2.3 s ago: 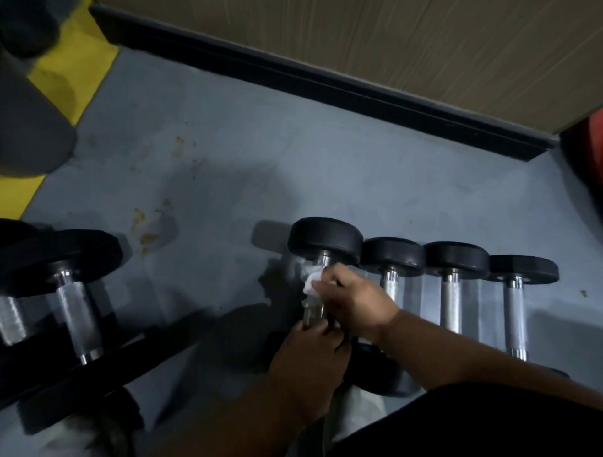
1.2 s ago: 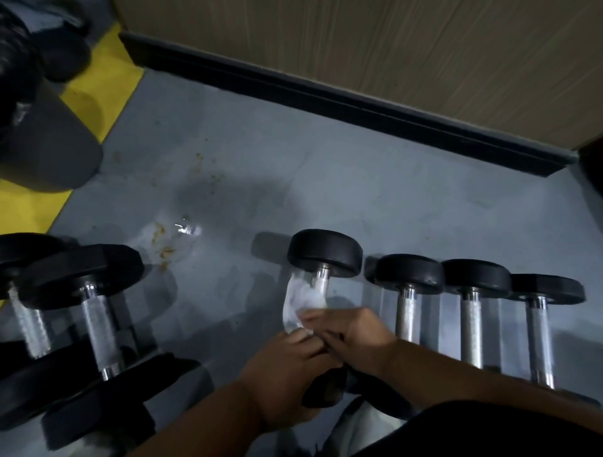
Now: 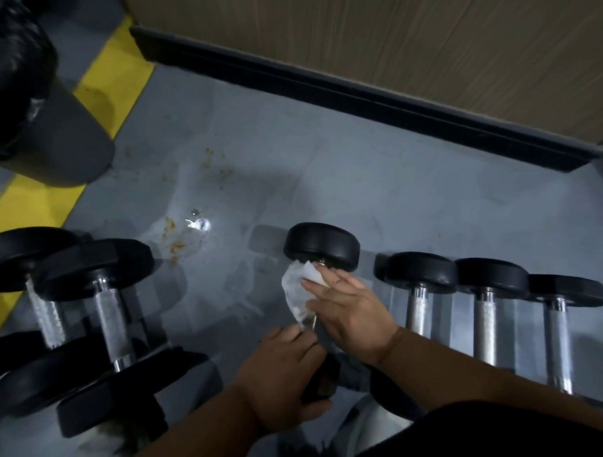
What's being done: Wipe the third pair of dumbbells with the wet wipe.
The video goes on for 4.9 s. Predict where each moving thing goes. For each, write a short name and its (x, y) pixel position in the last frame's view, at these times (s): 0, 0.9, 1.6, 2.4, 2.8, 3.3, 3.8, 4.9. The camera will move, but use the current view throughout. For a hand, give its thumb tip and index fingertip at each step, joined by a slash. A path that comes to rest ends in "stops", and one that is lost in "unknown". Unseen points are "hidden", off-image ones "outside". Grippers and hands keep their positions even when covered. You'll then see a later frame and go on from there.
black round-headed dumbbell with chrome handle: (312, 302) (309, 302) (308, 302) (304, 300) (300, 300) (293, 299) (286, 297) (281, 297)
white wet wipe: (300, 288) (303, 293) (303, 304) (298, 294) (294, 303) (288, 288) (284, 295) (274, 307)
left hand: (330, 407)/(316, 366) (327, 405)/(313, 366) (318, 400)/(321, 374) (315, 401)/(319, 369) (308, 396)/(314, 365) (301, 398)/(303, 360) (295, 399)/(300, 353) (290, 392)/(307, 355)
right hand: (318, 309)/(309, 309) (318, 285)/(311, 278) (311, 317)/(300, 313) (315, 302)/(297, 298) (304, 310)/(296, 310) (304, 287)/(289, 285) (287, 323)/(272, 311) (277, 341)/(261, 322)

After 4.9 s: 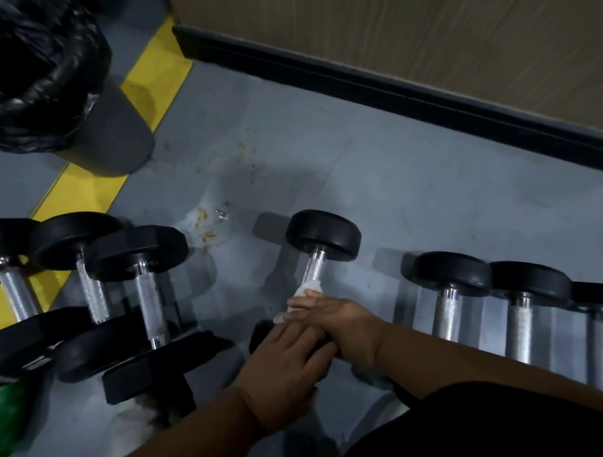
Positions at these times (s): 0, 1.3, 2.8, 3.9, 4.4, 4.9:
black round-headed dumbbell with chrome handle: (309, 289) (299, 287) (284, 282) (283, 282) (280, 283) (276, 283)
white wet wipe: (301, 299) (293, 280) (281, 281) (279, 281) (278, 285) (270, 274)
left hand: (315, 382)/(333, 348) (299, 384)/(306, 349) (279, 385)/(288, 331) (300, 382)/(300, 333) (291, 386)/(291, 334) (287, 384)/(283, 333)
right hand: (304, 332)/(289, 313) (316, 287)/(300, 288) (295, 297)/(277, 295) (294, 311)/(272, 306) (298, 294)/(275, 299) (292, 276)/(273, 280)

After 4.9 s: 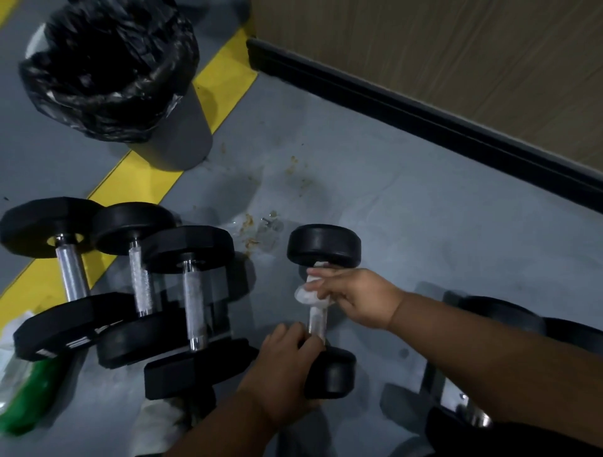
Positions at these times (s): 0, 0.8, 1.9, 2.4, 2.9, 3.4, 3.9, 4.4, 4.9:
black round-headed dumbbell with chrome handle: (319, 302) (320, 303) (313, 302) (311, 302) (310, 301) (306, 299) (300, 299) stops
white wet wipe: (313, 291) (314, 305) (306, 303) (302, 300) (305, 299) (302, 299) (294, 300) (291, 290) (288, 290)
left hand: (321, 408)/(321, 355) (328, 402)/(326, 345) (311, 398)/(312, 337) (306, 395)/(311, 338) (306, 414)/(306, 346) (333, 395)/(333, 369) (321, 401)/(323, 355) (318, 395)/(315, 353) (308, 419)/(308, 381)
right hand: (334, 297)/(316, 298) (320, 329)/(301, 314) (319, 315)/(299, 315) (319, 304)/(299, 305) (311, 331)/(295, 329) (317, 318)/(300, 316) (314, 299)/(288, 297) (311, 292)/(289, 288) (311, 294)/(284, 287)

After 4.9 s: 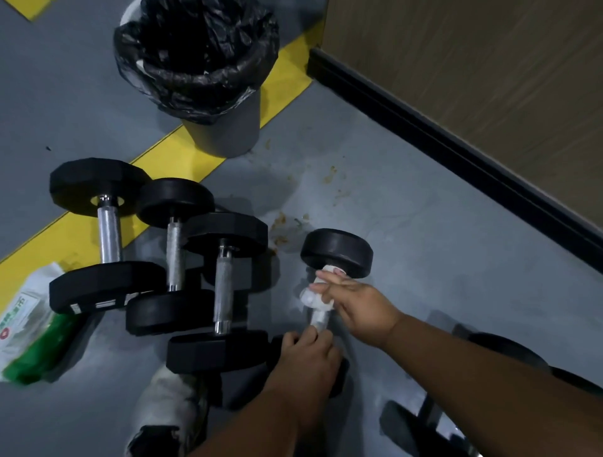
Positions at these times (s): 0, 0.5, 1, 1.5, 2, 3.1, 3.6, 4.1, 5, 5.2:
white wet wipe: (317, 293) (316, 304) (314, 305) (313, 301) (309, 299) (310, 303) (309, 300) (309, 292) (312, 304) (310, 300)
left hand: (321, 420)/(326, 384) (329, 382)/(336, 349) (318, 408)/(331, 375) (323, 401)/(328, 356) (320, 401)/(323, 363) (328, 392)/(336, 351) (322, 389)/(334, 350) (320, 390)/(329, 352) (326, 394)/(337, 346) (322, 393)/(332, 352)
right hand: (337, 301)/(314, 290) (328, 318)/(314, 312) (327, 325)/(311, 319) (321, 330)/(306, 322) (328, 305)/(317, 308) (325, 315)/(306, 308) (327, 309)/(303, 304) (327, 303)/(309, 296) (323, 328)/(302, 318) (325, 304)/(312, 305)

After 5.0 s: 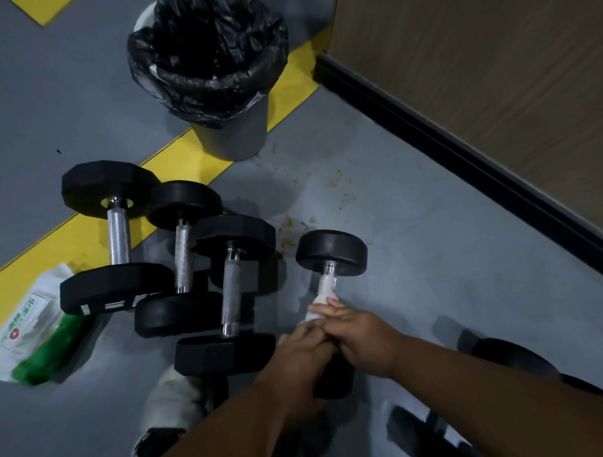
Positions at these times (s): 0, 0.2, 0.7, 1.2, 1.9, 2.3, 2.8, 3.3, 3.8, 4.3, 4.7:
white wet wipe: (319, 307) (317, 303) (317, 293) (319, 305) (317, 291) (318, 307) (317, 306) (317, 292) (318, 306) stops
left hand: (334, 398)/(345, 349) (330, 397)/(339, 355) (329, 400)/(337, 359) (331, 400)/(342, 353) (331, 400)/(339, 357) (333, 400)/(347, 348) (333, 399)/(346, 351) (328, 398)/(336, 359) stops
right hand: (330, 331)/(309, 321) (332, 307)/(320, 309) (340, 299)/(320, 297) (334, 327)/(312, 318) (341, 298)/(325, 296) (329, 329)/(306, 319) (326, 327)/(309, 317) (337, 296)/(320, 296) (333, 323)/(312, 320) stops

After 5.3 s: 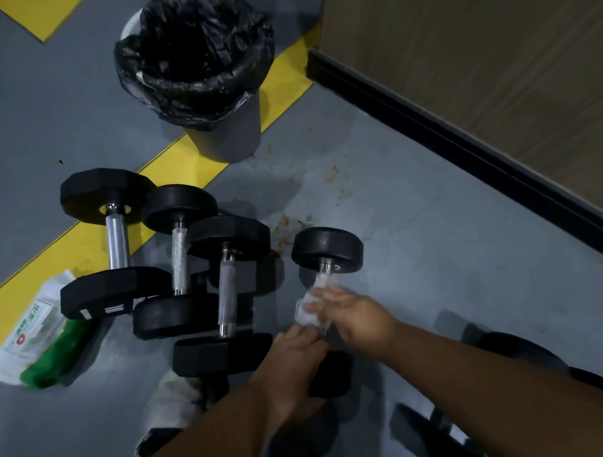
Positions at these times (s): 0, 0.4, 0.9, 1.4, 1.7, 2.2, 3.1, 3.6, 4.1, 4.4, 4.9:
white wet wipe: (312, 304) (312, 305) (313, 309) (313, 291) (312, 307) (314, 291) (312, 293) (306, 311) (309, 303) stops
left hand: (329, 397)/(335, 356) (329, 395)/(335, 354) (329, 393)/(337, 354) (327, 395)/(335, 356) (329, 395)/(340, 355) (328, 394)/(335, 358) (338, 387)/(334, 371) (342, 393)/(342, 356) (340, 395)/(344, 356) (340, 399)/(343, 351) (339, 396)/(336, 356)
right hand: (327, 315)/(309, 308) (321, 325)/(306, 312) (321, 326)/(310, 319) (335, 299)/(312, 290) (329, 316)/(308, 308) (331, 301)/(313, 294) (328, 310)/(309, 302) (326, 327)/(302, 317) (327, 311)/(303, 306) (326, 327)/(305, 316) (325, 312)/(302, 303)

